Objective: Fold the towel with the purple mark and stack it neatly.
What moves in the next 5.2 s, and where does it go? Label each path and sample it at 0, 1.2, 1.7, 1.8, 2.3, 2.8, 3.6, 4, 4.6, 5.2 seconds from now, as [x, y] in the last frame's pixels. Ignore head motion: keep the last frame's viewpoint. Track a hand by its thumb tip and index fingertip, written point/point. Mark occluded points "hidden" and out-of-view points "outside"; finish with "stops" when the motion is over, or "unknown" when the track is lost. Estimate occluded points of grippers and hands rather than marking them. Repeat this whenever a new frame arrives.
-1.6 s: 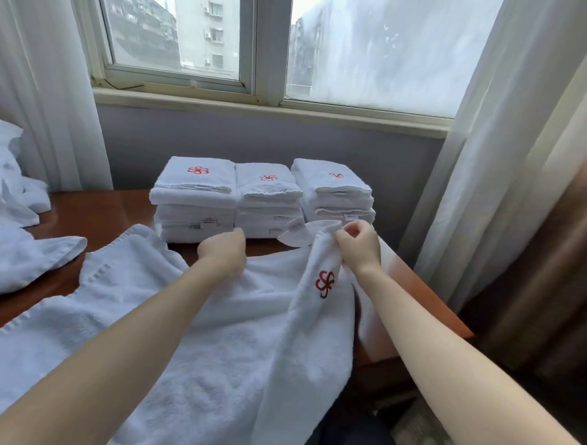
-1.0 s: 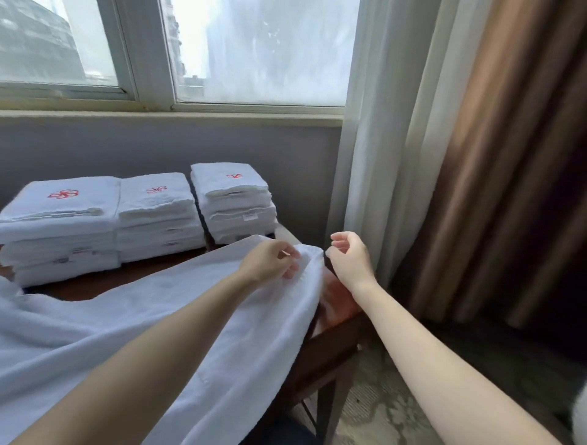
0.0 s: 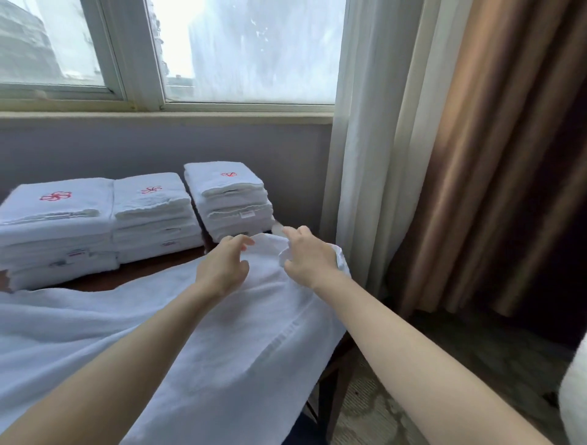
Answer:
white towel with red flower logo: [202, 344] [139, 360] [158, 324] [162, 325] [115, 362] [101, 376] [177, 342] [131, 365] [147, 357] [181, 354]
left hand: [240, 261]/[252, 241] [158, 248]/[158, 248] [160, 213]/[170, 198] [169, 221]/[177, 211] [232, 280]/[226, 284] [223, 300]/[235, 284] [305, 290]/[329, 274] [252, 286]/[266, 272] [204, 294]/[195, 266] [64, 295]/[67, 273]
right hand: [292, 255]/[285, 232] [231, 245]/[226, 233] [278, 194]/[278, 192] [281, 201]/[282, 199] [318, 254]/[305, 229] [253, 308]/[233, 309] [377, 299]/[369, 314] [287, 286]/[274, 279] [227, 285]/[230, 262] [107, 296]/[102, 269]

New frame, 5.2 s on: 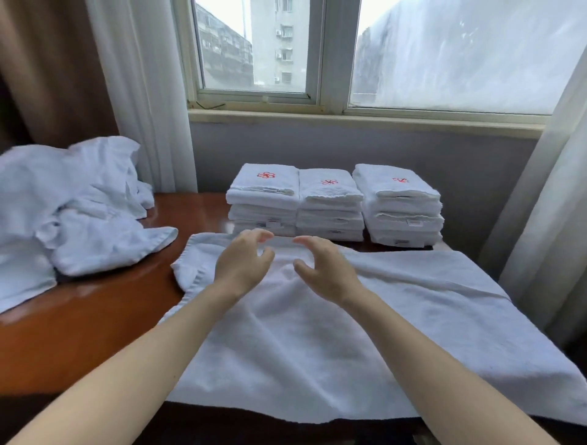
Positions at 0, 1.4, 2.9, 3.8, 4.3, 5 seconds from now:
white towel with red flower logo: [335, 330] [277, 291] [276, 316] [313, 330] stops
left hand: [268, 249]/[271, 233] [177, 223]/[173, 224] [147, 238]/[165, 235] [269, 287]/[284, 278] [276, 268]/[275, 269] [289, 274]/[292, 265]
right hand: [295, 260]/[294, 237] [217, 203]/[214, 199] [178, 230]/[191, 240] [326, 281]/[316, 275] [330, 262]/[326, 267] [328, 272]/[320, 270]

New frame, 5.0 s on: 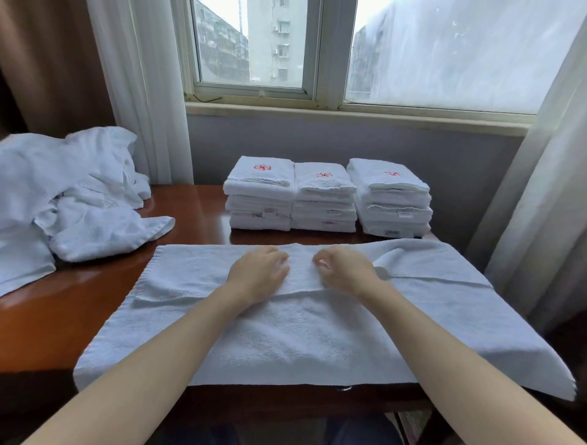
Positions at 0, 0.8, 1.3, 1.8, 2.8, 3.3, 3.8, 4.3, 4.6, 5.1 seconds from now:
white towel with red flower logo: [307, 312] [290, 308] [303, 300] [321, 300] [299, 313] [302, 315] [285, 307] [281, 299] [280, 301] [273, 299]
left hand: [285, 261]/[287, 253] [295, 255]/[295, 243] [375, 263]/[389, 247] [404, 263]/[382, 275] [371, 272]/[365, 257] [242, 278]/[243, 254] [143, 272]/[137, 260] [152, 243]/[146, 249] [149, 238]/[147, 246] [143, 262]/[156, 249]
right hand: [322, 259]/[314, 258] [344, 255]/[332, 243] [423, 277]/[410, 262] [470, 263]/[457, 270] [389, 261]/[385, 245] [253, 264]/[252, 264] [168, 273]/[171, 277] [181, 262]/[180, 270] [169, 271]/[177, 259] [169, 264]/[170, 245]

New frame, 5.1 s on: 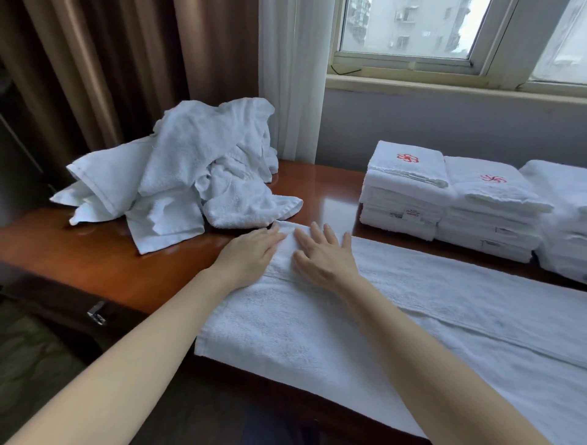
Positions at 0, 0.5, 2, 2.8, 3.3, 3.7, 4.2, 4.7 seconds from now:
white towel with red flower logo: [404, 321] [414, 339] [511, 372] [455, 305] [444, 303] [438, 306] [412, 302] [434, 318]
left hand: [275, 243]/[285, 232] [281, 308]/[290, 301] [282, 288]/[294, 268] [283, 233]/[295, 223] [318, 252]/[317, 240] [313, 257]/[304, 234] [308, 249]/[306, 234] [529, 355]/[552, 356]
right hand: [298, 251]/[298, 230] [309, 294]/[292, 282] [420, 343]/[388, 300] [433, 263]/[409, 236] [356, 271]/[345, 262] [346, 274]/[353, 246] [367, 274]/[357, 251] [585, 380]/[571, 365]

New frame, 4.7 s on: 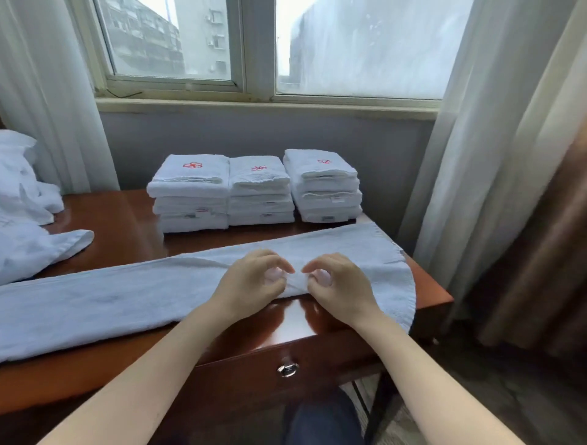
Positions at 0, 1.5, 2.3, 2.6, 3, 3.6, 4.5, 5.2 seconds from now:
white towel with red flower logo: [216, 284] [249, 272] [214, 280] [217, 283] [206, 282] [210, 280] [257, 266] [284, 265]
left hand: [281, 280]/[292, 274] [311, 240]/[308, 236] [173, 263]/[181, 252] [73, 295]/[84, 283] [19, 308]/[8, 295] outside [217, 211]/[232, 217] [210, 261]/[208, 241]
right hand: [312, 280]/[304, 274] [368, 230]/[354, 216] [205, 259]/[201, 240] [124, 287]/[125, 273] [84, 303]/[88, 276] [84, 303]/[87, 279] [221, 229]/[210, 239] [236, 257]/[232, 235]

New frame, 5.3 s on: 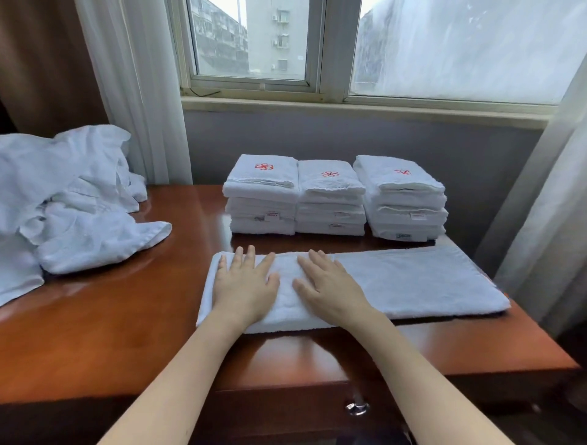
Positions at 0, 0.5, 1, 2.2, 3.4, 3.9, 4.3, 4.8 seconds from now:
white towel with red flower logo: [349, 286] [316, 285] [309, 285] [304, 284] [238, 285] [252, 282] [249, 285] [296, 302]
left hand: [273, 269]/[271, 246] [240, 265]/[226, 241] [297, 259]/[289, 238] [346, 185]/[359, 212] [202, 231]/[212, 213] [229, 258]/[235, 237] [231, 264]/[236, 245] [272, 286]/[269, 279]
right hand: [297, 278]/[300, 255] [258, 275]/[269, 248] [331, 260]/[326, 239] [356, 216]/[359, 188] [238, 263]/[250, 246] [245, 275]/[255, 242] [270, 265]/[267, 251] [331, 283]/[349, 253]

